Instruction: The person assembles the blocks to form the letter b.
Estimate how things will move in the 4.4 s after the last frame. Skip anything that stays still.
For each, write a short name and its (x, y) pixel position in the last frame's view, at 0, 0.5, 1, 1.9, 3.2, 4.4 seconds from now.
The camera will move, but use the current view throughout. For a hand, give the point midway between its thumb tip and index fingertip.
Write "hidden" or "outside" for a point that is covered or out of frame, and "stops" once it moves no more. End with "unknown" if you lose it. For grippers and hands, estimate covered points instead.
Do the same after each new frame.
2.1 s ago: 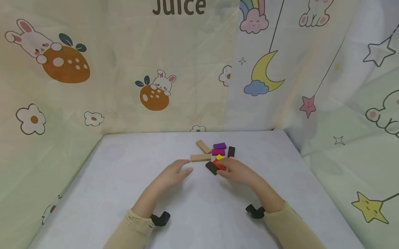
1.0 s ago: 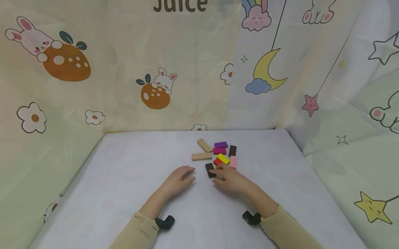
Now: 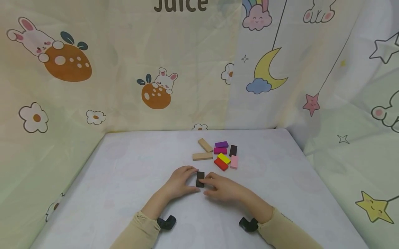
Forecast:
red block: (221, 165) (221, 165) (219, 164) (218, 169) (211, 166) (200, 161)
right hand: (203, 190) (208, 182) (223, 170) (220, 172) (213, 168) (202, 162)

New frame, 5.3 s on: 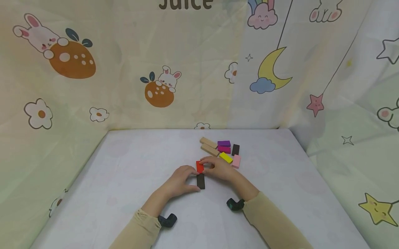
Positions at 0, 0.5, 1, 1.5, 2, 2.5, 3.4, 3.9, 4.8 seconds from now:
long plain wooden block: (209, 150) (209, 150) (209, 150) (209, 150) (207, 152) (207, 154) (207, 155) (208, 156) (201, 151)
right hand: (202, 169) (202, 169) (203, 166) (214, 156) (210, 159) (211, 155) (208, 156) (208, 157) (202, 152)

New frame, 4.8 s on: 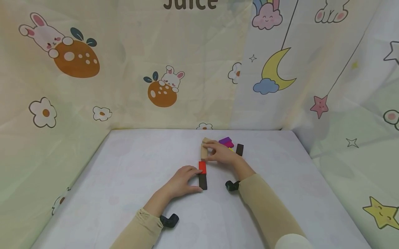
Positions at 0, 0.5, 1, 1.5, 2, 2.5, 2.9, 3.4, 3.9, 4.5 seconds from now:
right hand: (204, 153) (201, 154) (202, 153) (205, 150) (216, 149) (215, 150) (215, 150) stops

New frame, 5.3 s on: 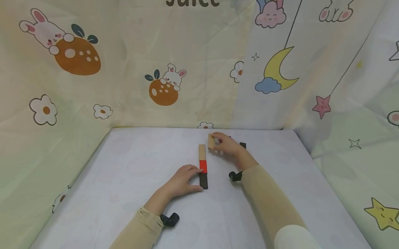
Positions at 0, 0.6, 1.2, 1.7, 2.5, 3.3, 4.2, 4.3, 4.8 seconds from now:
long plain wooden block: (211, 141) (207, 138) (203, 136) stops
right hand: (212, 142) (208, 137) (204, 135) (202, 137) (203, 137) (206, 140) (240, 156) (244, 157) (247, 160)

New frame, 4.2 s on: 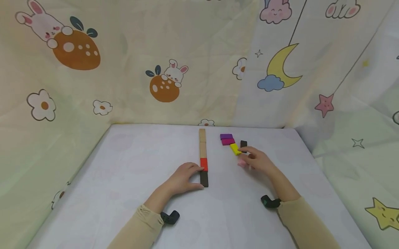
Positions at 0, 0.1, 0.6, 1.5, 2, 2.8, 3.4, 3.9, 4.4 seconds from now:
light pink block: (242, 162) (242, 162) (243, 160) (242, 163) (242, 164) (239, 158) (226, 150) (218, 147) (214, 146)
right hand: (242, 155) (245, 155) (248, 159) (245, 161) (245, 164) (243, 158) (229, 151) (222, 147) (217, 147)

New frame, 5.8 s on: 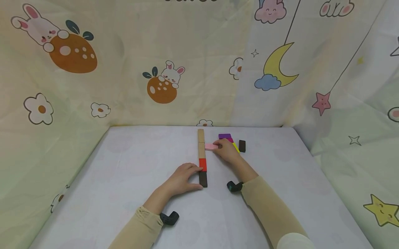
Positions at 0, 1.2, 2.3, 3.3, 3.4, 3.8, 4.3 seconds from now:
right hand: (214, 148) (235, 152) (240, 155) (240, 154) (240, 153) (240, 153) (236, 152)

